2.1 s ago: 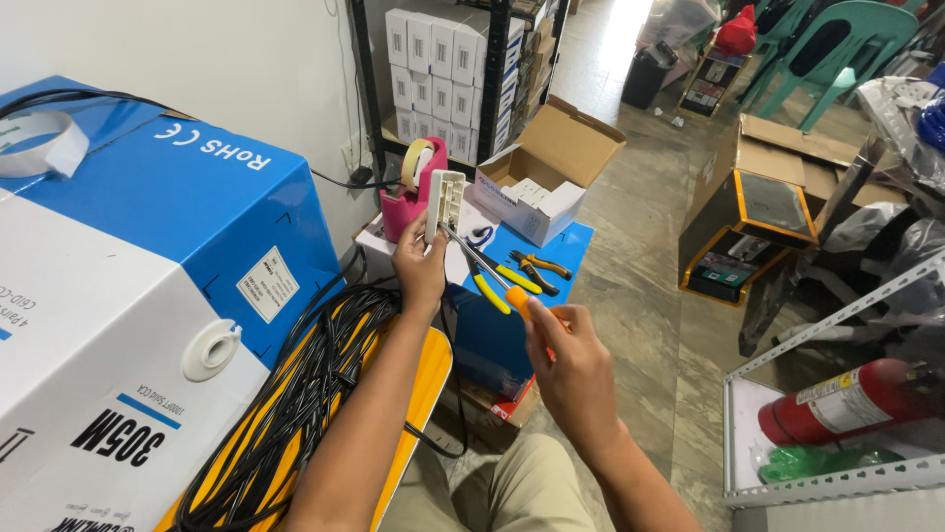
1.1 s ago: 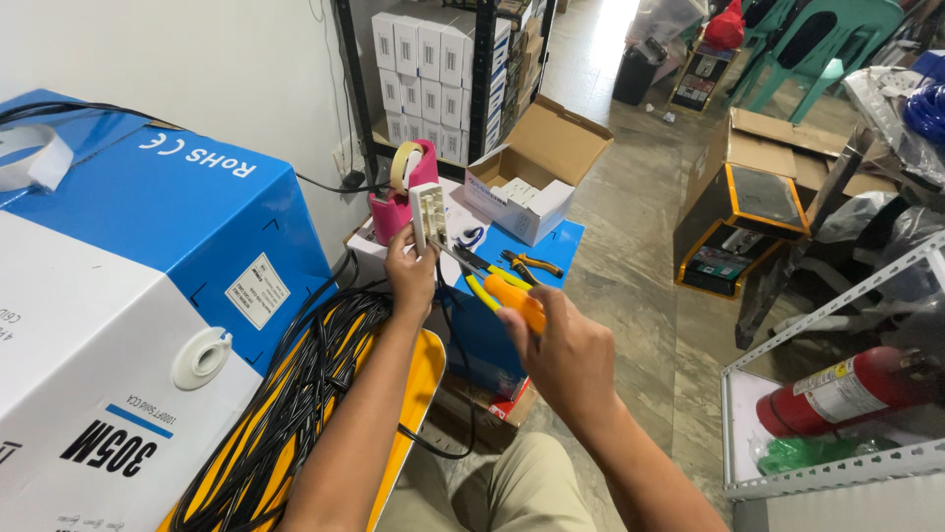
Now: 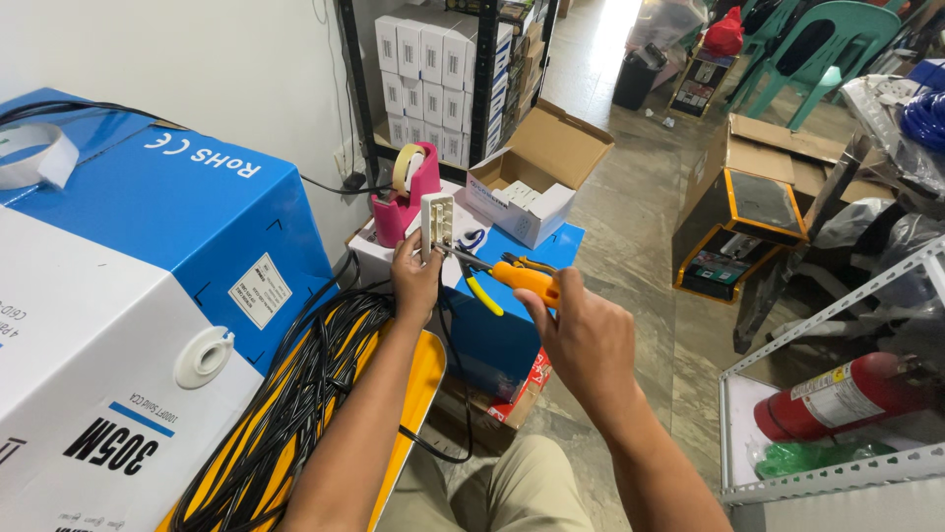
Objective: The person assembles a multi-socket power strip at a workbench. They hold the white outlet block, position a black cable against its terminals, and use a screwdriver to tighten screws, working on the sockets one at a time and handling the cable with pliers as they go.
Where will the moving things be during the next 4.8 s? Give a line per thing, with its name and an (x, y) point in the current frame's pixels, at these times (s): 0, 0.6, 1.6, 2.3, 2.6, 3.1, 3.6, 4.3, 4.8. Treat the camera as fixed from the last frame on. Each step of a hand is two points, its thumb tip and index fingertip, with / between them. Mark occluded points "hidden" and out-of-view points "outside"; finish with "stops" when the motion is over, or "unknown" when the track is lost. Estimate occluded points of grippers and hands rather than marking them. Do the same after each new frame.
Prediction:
right hand: (518, 297)/(558, 286) (509, 312)/(533, 279) (504, 300)/(533, 281) (508, 297)/(533, 265) (501, 305)/(528, 281) (496, 309)/(517, 288) (518, 302)/(545, 284) stops

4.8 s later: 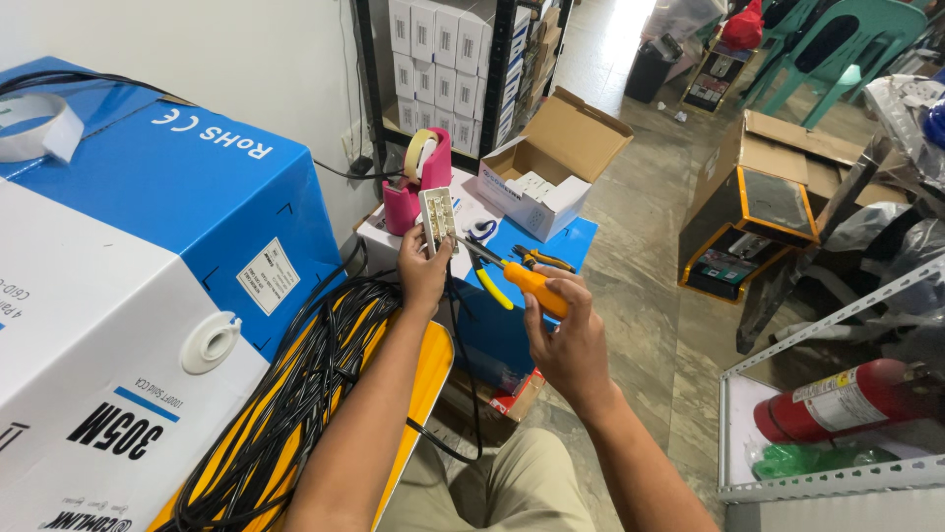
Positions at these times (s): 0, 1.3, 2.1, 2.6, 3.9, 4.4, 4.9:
white outlet block: (437, 219) (436, 226) (470, 226) (476, 234) (480, 227) stops
orange-handled screwdriver: (514, 272) (543, 234) stops
left hand: (448, 241)/(433, 225) (449, 245)/(433, 234) (468, 252)/(458, 226) (474, 264)/(469, 240) (472, 261)/(463, 239) (473, 262)/(465, 243) (474, 255)/(473, 247)
right hand: (525, 297)/(556, 280) (552, 247)/(572, 238) (473, 256)/(478, 225) (480, 261)/(486, 227) (484, 263)/(485, 225) (482, 264)/(486, 224) (486, 256)/(487, 225)

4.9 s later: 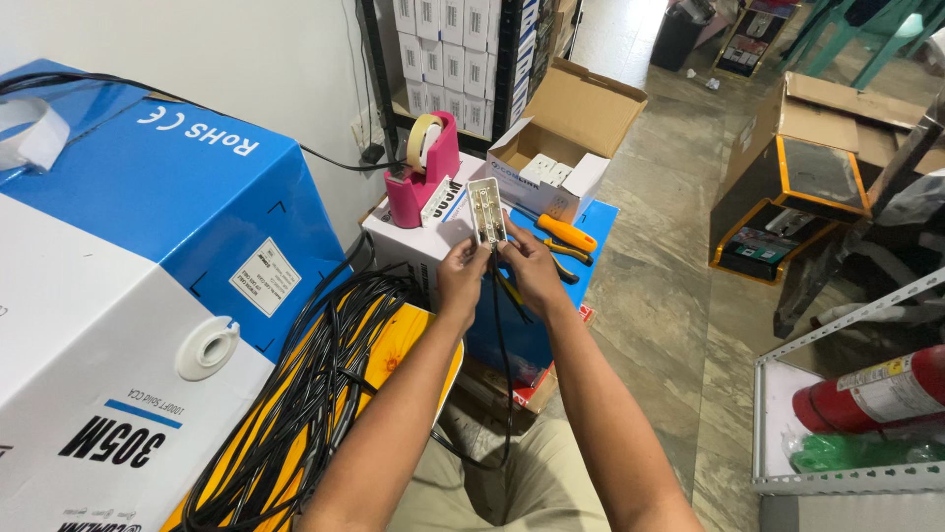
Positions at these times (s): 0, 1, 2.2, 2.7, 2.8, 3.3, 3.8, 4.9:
white outlet block: (486, 211) (488, 213) (485, 224) (447, 229) (435, 234) (419, 239) (412, 241) (439, 228)
black cable: (300, 389) (301, 392) (307, 393) (330, 397) (332, 397) (330, 395) (328, 398) (321, 389)
left hand: (486, 244)/(486, 236) (488, 248)/(483, 233) (499, 250)/(494, 238) (468, 251)/(460, 246) (458, 247)/(448, 250) (441, 246)/(426, 252) (434, 250)/(413, 255) (435, 238)/(454, 226)
right hand: (498, 245)/(499, 212) (496, 249)/(493, 227) (503, 249)/(496, 230) (465, 196)/(455, 189) (459, 201)/(443, 192) (429, 231)/(444, 200) (425, 224)/(443, 217) (482, 241)/(484, 258)

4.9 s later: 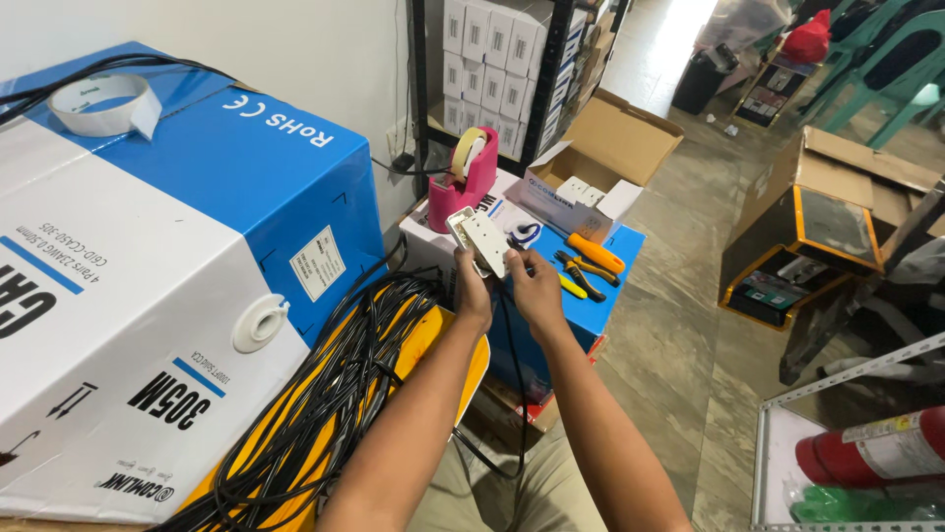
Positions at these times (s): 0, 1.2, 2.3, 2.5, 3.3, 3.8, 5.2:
white outlet block: (467, 236) (496, 251) (514, 263) (511, 262) (508, 270) (479, 265) (502, 271)
white outlet cover plate: (489, 242) (504, 246) (518, 259) (514, 257) (511, 268) (482, 262) (506, 268)
left hand: (462, 246)/(480, 237) (493, 246)/(503, 238) (534, 282)/(533, 261) (531, 280)/(530, 263) (523, 267)/(533, 266) (491, 248)/(482, 239) (512, 258)/(506, 238)
right hand: (510, 253)/(509, 269) (507, 238)/(515, 222) (535, 241)/(525, 245) (533, 243)/(524, 248) (525, 248)/(520, 253) (591, 229)/(556, 237) (553, 256)/(554, 255)

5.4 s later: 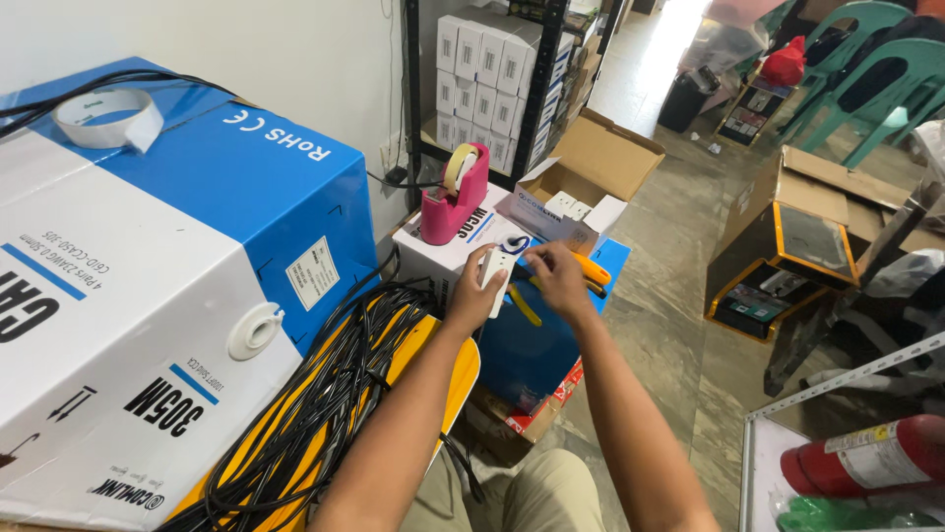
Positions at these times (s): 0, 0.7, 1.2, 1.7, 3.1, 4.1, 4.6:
orange-handled screwdriver: (588, 266) (588, 266) (588, 266) (567, 255) (581, 338) (579, 329) (568, 337)
right hand: (528, 258)/(529, 255) (507, 266)/(523, 257) (532, 250)/(540, 250) (580, 261)/(593, 247) (614, 329)/(630, 320) (621, 324)/(634, 317) (611, 329)/(626, 320)

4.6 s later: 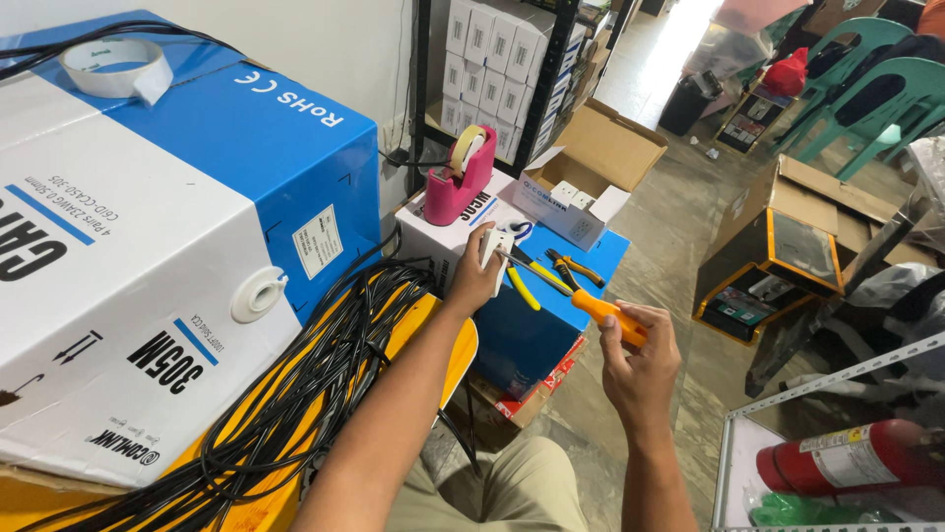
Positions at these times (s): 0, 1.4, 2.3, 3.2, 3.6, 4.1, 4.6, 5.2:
white outlet block: (490, 256) (490, 252) (473, 241) stops
orange-handled screwdriver: (585, 301) (585, 299) (572, 278) (556, 273) (567, 263) (569, 252) stops
white outlet cover plate: (498, 253) (499, 249) (480, 240) (475, 242) stops
left hand: (499, 254)/(493, 224) (501, 254)/(492, 224) (487, 240)/(470, 217) (483, 243)/(467, 219) stops
right hand: (609, 315)/(624, 308) (610, 313)/(629, 304) (598, 291)/(622, 292) (586, 293)/(614, 291) (590, 276)/(622, 267) (590, 249)/(621, 251) (585, 254)/(616, 233) (581, 259)/(599, 243)

